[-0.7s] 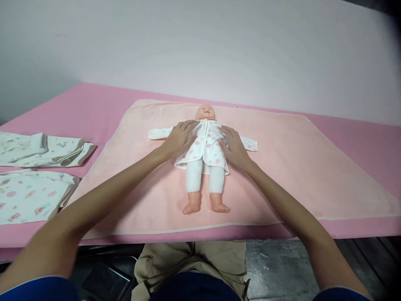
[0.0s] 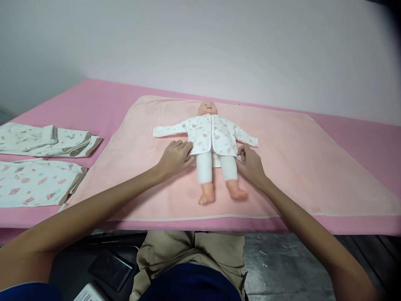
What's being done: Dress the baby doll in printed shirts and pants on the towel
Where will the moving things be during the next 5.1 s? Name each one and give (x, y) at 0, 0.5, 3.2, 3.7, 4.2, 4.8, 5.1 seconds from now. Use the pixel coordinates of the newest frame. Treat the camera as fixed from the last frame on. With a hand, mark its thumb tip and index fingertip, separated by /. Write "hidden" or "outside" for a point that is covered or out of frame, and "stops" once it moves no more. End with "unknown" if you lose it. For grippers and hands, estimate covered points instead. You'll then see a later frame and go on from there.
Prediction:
printed baby pants: (36, 182) (36, 182) hidden (248, 192) (235, 135) (221, 104) (223, 124)
left hand: (189, 155)/(188, 156) (210, 152)/(206, 151) (237, 278)/(251, 214) (301, 166)/(285, 161) (257, 62)/(246, 81) (235, 20)/outside (224, 65)/(222, 60)
right hand: (235, 160)/(239, 157) (215, 154)/(218, 154) unknown

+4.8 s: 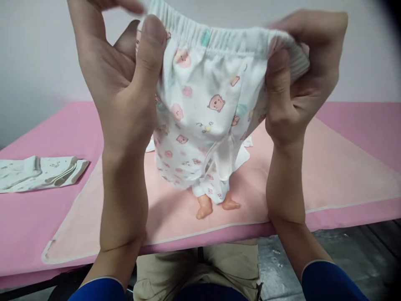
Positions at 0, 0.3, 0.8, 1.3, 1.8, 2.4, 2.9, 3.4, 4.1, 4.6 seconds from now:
printed baby pants: (207, 109) (210, 132) (210, 147) (201, 135) (215, 141) (220, 138) (231, 182) (223, 200) (214, 211) (215, 209)
left hand: (175, 24)/(142, 7) (189, 73)/(186, 68) (196, 76)/(181, 104) (196, 61)/(187, 93) (215, 95)/(205, 120) (215, 110)/(210, 113) (214, 176)/(211, 164) (217, 228)/(219, 187) (199, 211)/(194, 202) (196, 201)/(195, 204)
right hand: (281, 54)/(270, 27) (248, 101)/(253, 115) (242, 157)/(242, 148) (220, 147)/(216, 141) (215, 122)/(215, 132) (228, 161)/(220, 149) (266, 222)/(240, 197) (235, 195)/(223, 187) (215, 206)/(214, 191) (212, 202)/(210, 196)

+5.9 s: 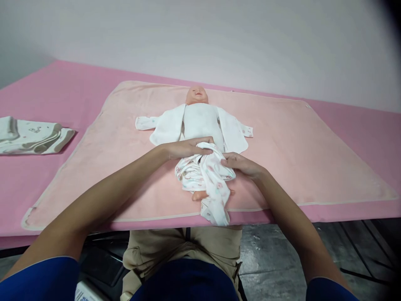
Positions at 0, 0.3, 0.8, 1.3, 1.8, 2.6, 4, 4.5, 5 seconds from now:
printed baby pants: (206, 174) (203, 173) (207, 175) (209, 173) (209, 169) (208, 172) (225, 189) (221, 186) (218, 181)
left hand: (217, 156)/(212, 154) (217, 152)/(213, 152) (216, 163)/(215, 158) (211, 167)/(213, 162) (207, 166)/(212, 160) (198, 181)/(203, 177) (213, 183)/(219, 172) (214, 182)/(223, 173) (211, 185)/(222, 167)
right hand: (219, 162)/(215, 168) (222, 187)/(209, 172) (219, 176)/(213, 172) (220, 176)/(215, 175) (219, 164)/(214, 166) (223, 170)/(213, 174) (236, 195)/(239, 190) (230, 190)/(231, 184) (223, 195)/(225, 179)

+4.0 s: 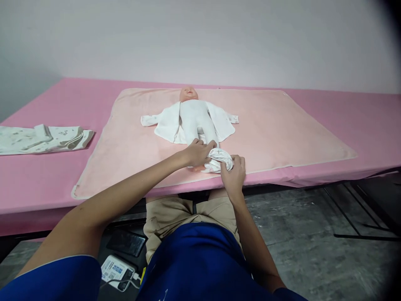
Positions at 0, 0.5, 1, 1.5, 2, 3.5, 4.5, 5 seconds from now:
printed baby pants: (217, 161) (214, 158) (210, 152) (208, 148) (199, 148) (194, 135) (194, 131) (193, 131)
left hand: (208, 157)/(212, 150) (208, 154)/(215, 148) (206, 155)/(212, 142) (207, 154)/(204, 146) (188, 134)/(180, 138) (180, 105)/(181, 120) (181, 101)/(179, 114) (185, 96)/(180, 104)
right hand: (226, 162)/(228, 159) (220, 158)/(222, 156) (214, 160)/(216, 152) (216, 136)/(219, 145) (208, 136)/(215, 136) (204, 105)/(199, 116) (200, 101)/(203, 113) (195, 95)/(204, 104)

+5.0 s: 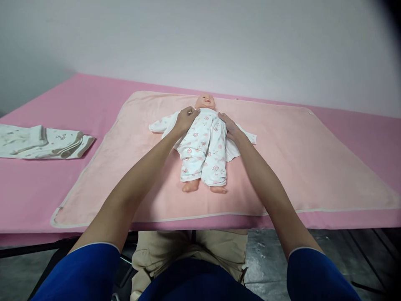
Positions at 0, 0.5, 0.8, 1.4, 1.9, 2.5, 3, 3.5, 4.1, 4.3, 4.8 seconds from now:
printed baby pants: (205, 148) (203, 150) (202, 150) (201, 160) (206, 157) (206, 160) (204, 163) (202, 160) (205, 162) stops
left hand: (202, 109)/(194, 117) (183, 166)/(180, 159) (186, 178)/(182, 176) (197, 206)/(190, 190) (215, 192)/(209, 185) (214, 200)/(213, 185) (192, 204)/(185, 188) (179, 206)/(182, 206) (186, 149)/(181, 155) (194, 143)/(183, 153) (182, 152)/(179, 155)
right hand: (213, 110)/(221, 119) (203, 177)/(199, 171) (202, 178)/(199, 177) (215, 195)/(221, 184) (223, 193)/(231, 192) (235, 199)/(232, 195) (244, 208)/(241, 205) (204, 203)/(200, 204) (224, 153)/(230, 159) (219, 154)/(224, 162) (228, 157)/(227, 160)

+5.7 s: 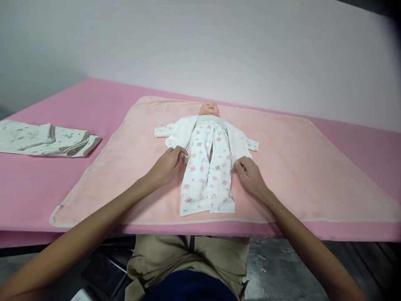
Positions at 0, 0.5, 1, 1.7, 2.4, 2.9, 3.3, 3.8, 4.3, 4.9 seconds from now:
printed baby pants: (209, 166) (215, 183) (216, 185) (215, 176) (208, 169) (209, 170) (212, 171) (206, 178) stops
left hand: (185, 156)/(186, 161) (208, 183)/(204, 173) (204, 206)/(197, 200) (206, 186)/(208, 179) (197, 188)/(199, 186) (207, 176)/(205, 169) (211, 179)/(214, 168) (175, 144)/(166, 144) (193, 154)/(190, 146) (204, 137)/(201, 135)
right hand: (236, 164)/(237, 173) (220, 186)/(213, 177) (230, 187)/(229, 186) (220, 174)/(214, 171) (208, 177)/(211, 176) (210, 179)/(211, 178) (213, 172)/(212, 173) (246, 159)/(254, 161) (222, 157)/(228, 154) (210, 138)/(220, 143)

